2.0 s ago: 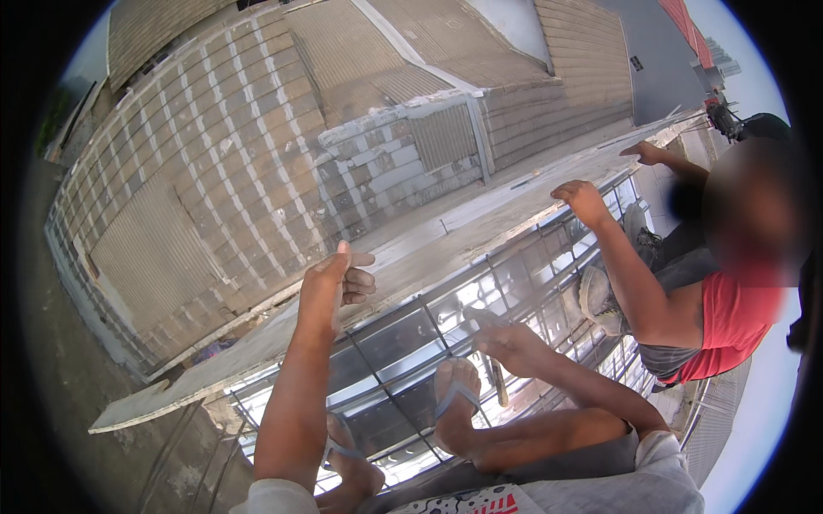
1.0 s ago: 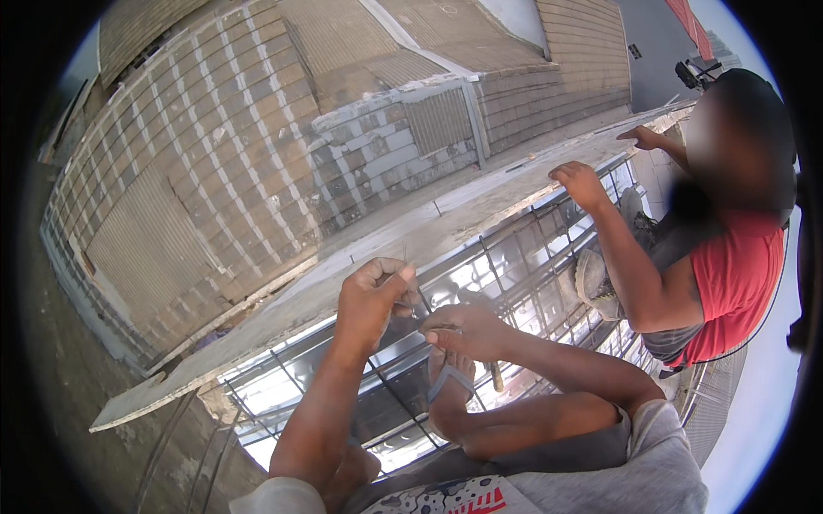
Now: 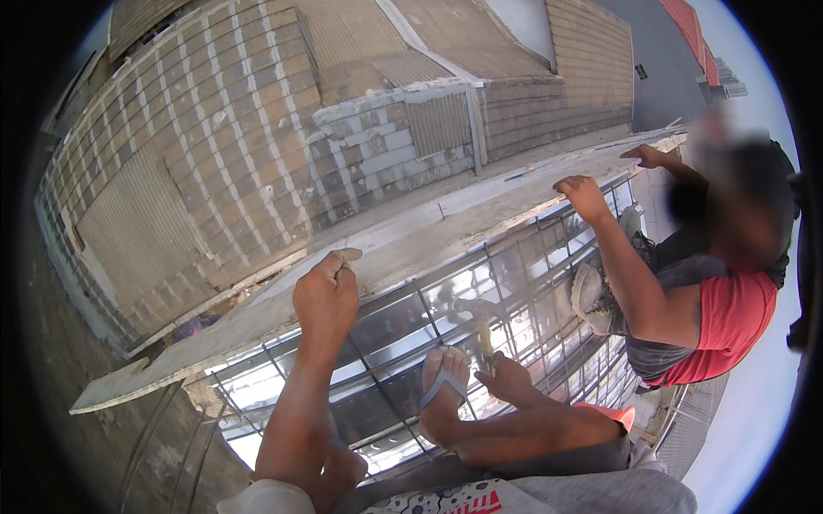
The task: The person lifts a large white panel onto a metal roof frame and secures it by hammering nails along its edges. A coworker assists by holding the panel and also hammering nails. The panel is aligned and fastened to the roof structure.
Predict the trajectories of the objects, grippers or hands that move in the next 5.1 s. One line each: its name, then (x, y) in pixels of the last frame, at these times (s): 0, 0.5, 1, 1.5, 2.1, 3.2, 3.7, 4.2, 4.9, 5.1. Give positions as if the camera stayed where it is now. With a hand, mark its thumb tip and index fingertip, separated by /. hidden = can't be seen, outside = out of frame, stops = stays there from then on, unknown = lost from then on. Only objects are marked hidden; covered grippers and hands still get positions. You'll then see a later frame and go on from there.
yellow-handled claw hammer: (485, 337) (504, 319) (618, 161) (450, 168) (464, 170) (463, 166) (461, 184) (453, 178) (468, 126) (451, 187)
left hand: (347, 268)/(352, 259) (351, 285)/(340, 280) (361, 308)/(351, 293) (355, 310)/(349, 298) (441, 281)/(426, 247) (443, 287)/(426, 260) stops
right hand: (478, 372)/(496, 365) (520, 354)/(531, 357) (663, 306)/(660, 312) (503, 185)/(521, 186) (506, 177)/(515, 167) (490, 174)/(508, 174) (487, 186)/(513, 183) (485, 181)/(505, 179) (484, 162)/(498, 173) (483, 185)/(507, 185)

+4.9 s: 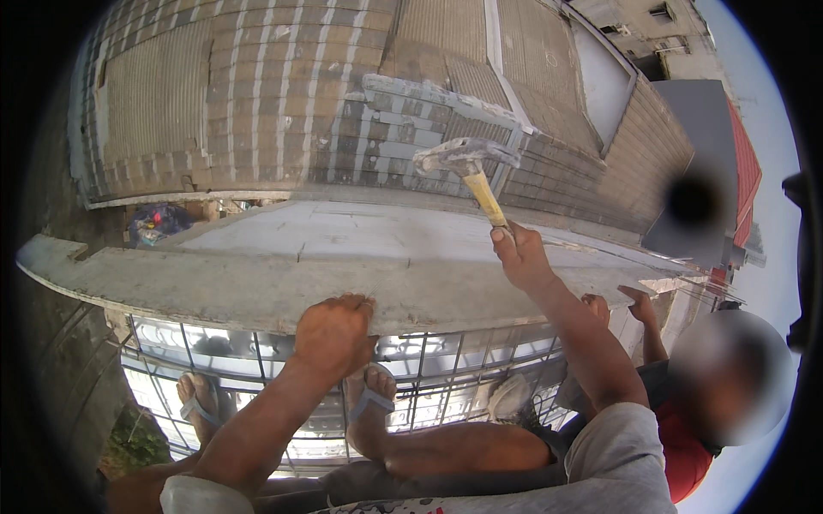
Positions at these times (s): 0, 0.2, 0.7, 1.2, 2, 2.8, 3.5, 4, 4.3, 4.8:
yellow-handled claw hammer: (484, 195) (431, 245) (437, 231) (444, 178) (440, 249) (432, 254) (430, 396) (429, 404) stops
thin metal tie wire: hidden hidden hidden hidden hidden hidden hidden (389, 311) (415, 334) (486, 328)
left hand: (368, 342)/(368, 308) (368, 345)/(367, 309) (369, 341)/(367, 308) (371, 341)/(369, 307) (369, 339)/(368, 306) (370, 341)/(365, 307) (372, 301)/(375, 277) (387, 311)/(383, 314) (415, 339)/(409, 342) (448, 359)/(457, 353)
right hand: (478, 240)/(488, 251) (465, 257)/(490, 266) (471, 248)/(495, 263) (483, 206)/(496, 239) (462, 247)/(491, 266) (458, 276)/(483, 280) (425, 430)/(434, 433) (400, 313)/(407, 290) (439, 348)/(429, 338) (604, 288)/(606, 284)

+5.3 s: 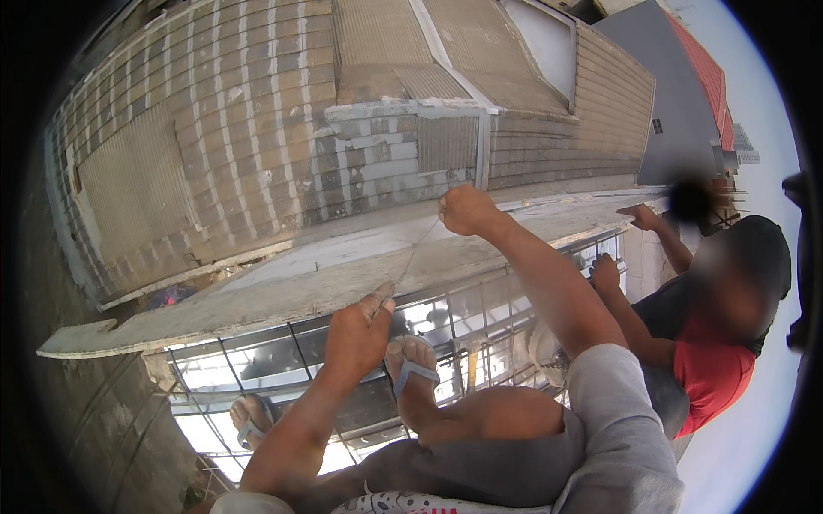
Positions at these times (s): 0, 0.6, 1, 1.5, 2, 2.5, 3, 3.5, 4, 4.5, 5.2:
thin metal tie wire: (415, 251) (400, 254) (401, 257) (402, 261) (403, 265) (394, 259) (387, 231) (388, 223) (375, 246) (404, 265) (422, 276)
left hand: (392, 303)/(385, 284) (377, 282)/(377, 280) (370, 289)/(367, 289) (369, 292)/(372, 289) (386, 292)/(382, 291) (371, 273)/(371, 267) (356, 220)/(357, 222) (365, 200)/(358, 197) (344, 241)/(332, 239) (399, 316)/(394, 307) (457, 342)/(447, 313)
right hand: (447, 211)/(447, 211) (421, 241)/(419, 240) (420, 254)/(417, 253) (411, 244)/(413, 244) (416, 249)/(420, 252) (412, 239)/(413, 237) (414, 252)/(409, 253) (407, 253)/(407, 249) (427, 244)/(426, 242) (401, 225)/(412, 222) (434, 291)/(431, 297)

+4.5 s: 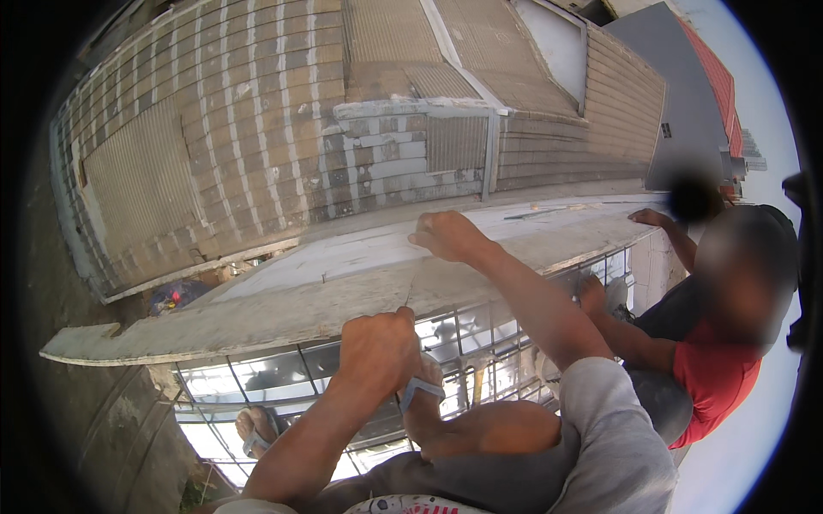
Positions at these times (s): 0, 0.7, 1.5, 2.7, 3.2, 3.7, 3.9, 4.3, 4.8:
thin metal tie wire: (413, 283) (432, 298) (442, 318) (445, 307) (437, 307) (446, 308) (449, 307) (448, 304) (438, 315)
left hand: (407, 338)/(402, 328) (466, 367)/(457, 336) (438, 350)/(430, 340) (443, 319)/(436, 310) (434, 318)/(419, 314) (438, 325)/(432, 314) (450, 326)/(452, 314) (444, 331)/(442, 316) (425, 334)/(419, 321)
right hand: (411, 239)/(422, 235) (444, 313)/(441, 318) (461, 320)/(462, 322) (455, 320)/(454, 322) (438, 331)/(443, 331) (473, 328)/(470, 323) (469, 315)/(473, 308) (469, 312)/(479, 307) (448, 316)/(456, 310)

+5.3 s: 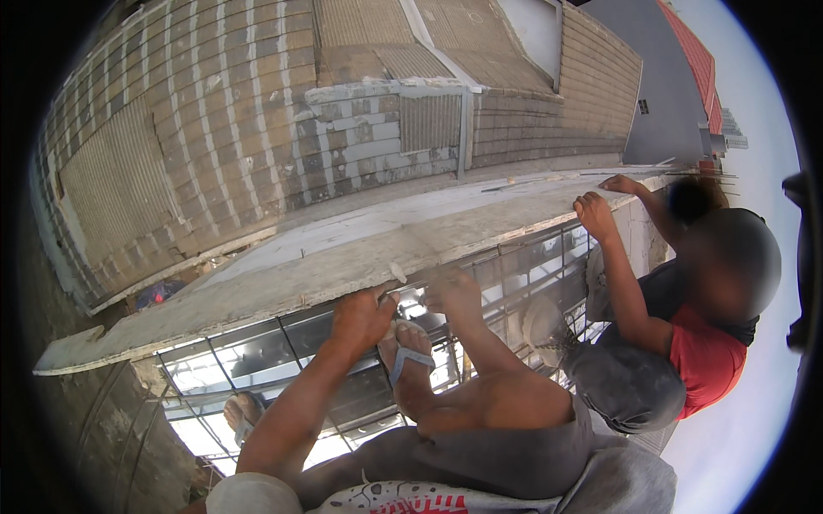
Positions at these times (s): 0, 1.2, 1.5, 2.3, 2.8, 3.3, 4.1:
yellow-handled claw hammer: (465, 362) (465, 362) (477, 350) (484, 203) (427, 182) (444, 124) (429, 124)
left hand: (398, 298)/(392, 287) (410, 290)/(403, 249) (389, 290)/(379, 259) (399, 285)/(372, 264) stops
right hand: (431, 274)/(433, 277) (461, 397)/(474, 369) (452, 428)/(463, 410) (517, 241)/(527, 243) (458, 194)/(477, 202) (455, 160)/(459, 180) (452, 172)/(469, 183)

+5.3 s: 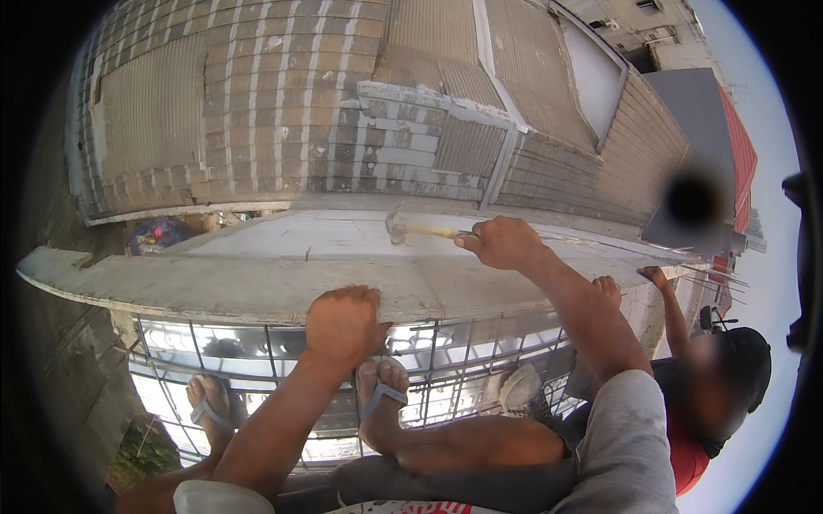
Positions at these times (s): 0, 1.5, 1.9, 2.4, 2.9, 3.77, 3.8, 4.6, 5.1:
yellow-handled claw hammer: (430, 230) (387, 194) (351, 208) (438, 188) (461, 293) (423, 421) (424, 421) (431, 430) hidden
left hand: (383, 329)/(373, 299) (384, 328)/(377, 295) (333, 318)/(320, 294) (332, 320)/(314, 287) (351, 323)/(350, 271) (356, 277)/(347, 252) (355, 276)/(346, 251) (366, 283)/(354, 258) (363, 292)/(354, 265)
right hand: (461, 242)/(485, 244) (413, 227)/(432, 242) (380, 240)/(403, 246) (440, 248)/(448, 261) (451, 351)/(452, 351) (400, 437)/(401, 442) (403, 440)/(407, 443) (463, 484)/(460, 489) (487, 408)/(508, 395)

